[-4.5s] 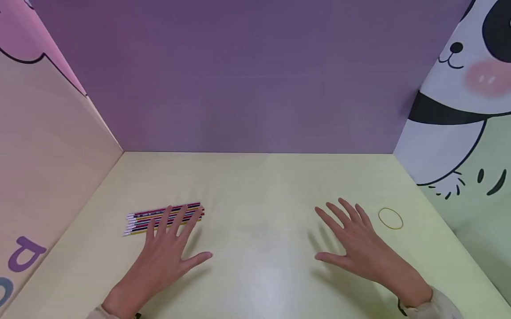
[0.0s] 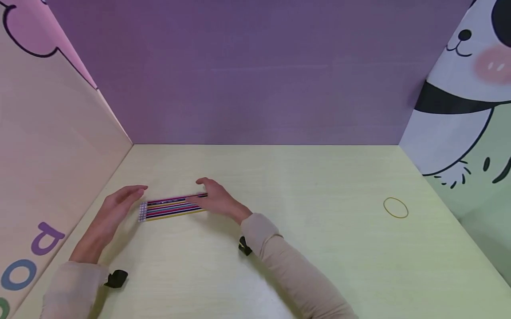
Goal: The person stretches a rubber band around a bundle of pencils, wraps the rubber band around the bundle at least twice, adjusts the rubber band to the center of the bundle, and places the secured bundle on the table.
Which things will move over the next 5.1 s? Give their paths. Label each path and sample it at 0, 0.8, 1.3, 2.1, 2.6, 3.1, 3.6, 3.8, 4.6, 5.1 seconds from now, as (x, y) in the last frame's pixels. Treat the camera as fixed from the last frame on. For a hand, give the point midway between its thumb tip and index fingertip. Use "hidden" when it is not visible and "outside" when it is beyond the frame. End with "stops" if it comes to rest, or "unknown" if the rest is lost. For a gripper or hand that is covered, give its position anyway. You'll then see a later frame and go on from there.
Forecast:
bundle of striped pencils: (175, 206) (171, 207) (173, 208) (174, 211) (175, 211) (193, 204) (226, 200) (238, 201) (273, 204) (289, 201)
left hand: (142, 188) (153, 210) (155, 211) (157, 214) (161, 213) (176, 211) (206, 210) (216, 213) (253, 210) (280, 199)
right hand: (186, 189) (187, 207) (188, 207) (192, 210) (192, 213) (208, 203) (239, 202) (251, 205) (283, 196) (298, 192)

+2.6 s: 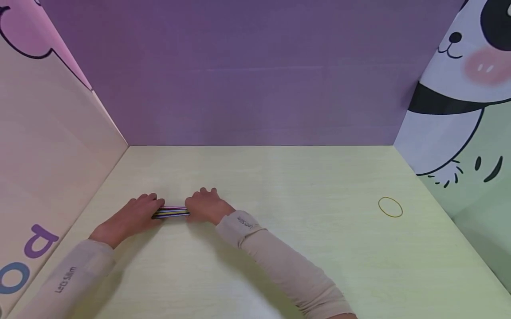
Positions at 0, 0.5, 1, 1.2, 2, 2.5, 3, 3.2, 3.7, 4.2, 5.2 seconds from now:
bundle of striped pencils: (171, 212) (189, 205) (222, 201) (234, 201) (269, 204) (285, 201) (290, 214) (290, 216) (289, 226) (293, 230) (282, 221)
left hand: (157, 215) (172, 212) (203, 211) (212, 214) (250, 210) (276, 199) (301, 220) (295, 224) (300, 226) (308, 232) (299, 215)
right hand: (189, 214) (205, 204) (235, 203) (248, 206) (279, 196) (294, 192) (301, 184) (305, 167) (284, 187) (281, 195) (313, 178)

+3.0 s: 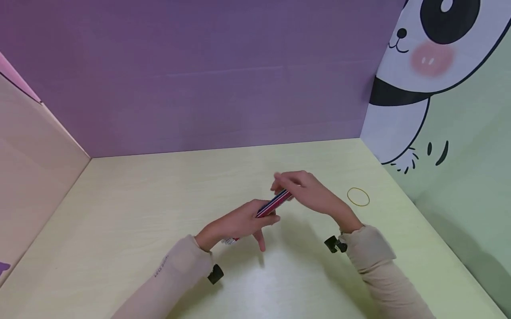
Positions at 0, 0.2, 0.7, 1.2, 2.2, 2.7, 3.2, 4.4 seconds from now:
bundle of striped pencils: (258, 214) (258, 216) (257, 227) (261, 231) (251, 222) (245, 226) (248, 231) (250, 232)
left hand: (270, 219) (264, 224) (269, 225) (277, 231) (268, 214) (260, 218) (265, 224) (268, 227)
right hand: (266, 183) (268, 165) (250, 187) (248, 196) (279, 176) (333, 175) (345, 183) (357, 205)

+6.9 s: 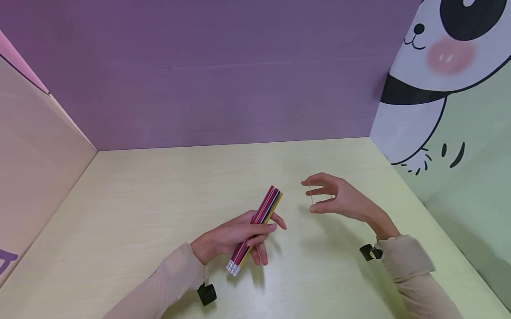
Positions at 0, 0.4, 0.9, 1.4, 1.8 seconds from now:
bundle of striped pencils: (255, 229) (255, 235) (253, 233) (238, 220) (234, 214)
yellow rubber band: (316, 195) (285, 195) (270, 211) (262, 212) (263, 204)
left hand: (274, 225) (274, 232) (270, 234) (247, 230) (251, 216)
right hand: (299, 195) (270, 197) (255, 216) (258, 220) (269, 219)

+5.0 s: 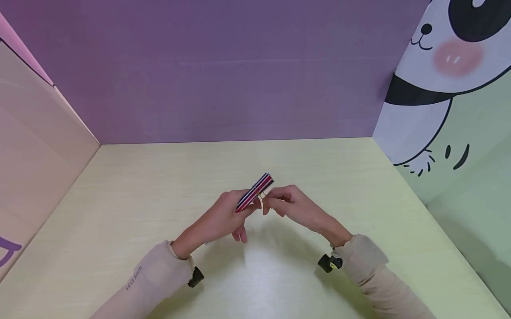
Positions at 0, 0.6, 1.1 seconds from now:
yellow rubber band: (262, 196) (256, 180) (260, 193)
right hand: (256, 204) (259, 189) (259, 196)

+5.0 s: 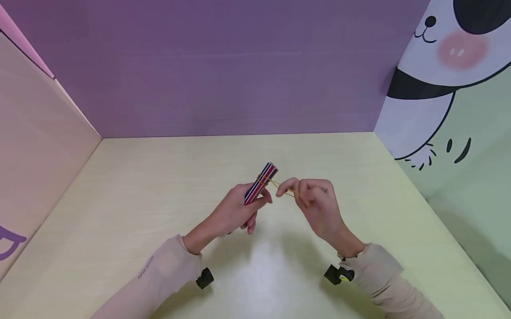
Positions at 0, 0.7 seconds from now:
left hand: (262, 200) (254, 189)
right hand: (297, 199) (264, 188)

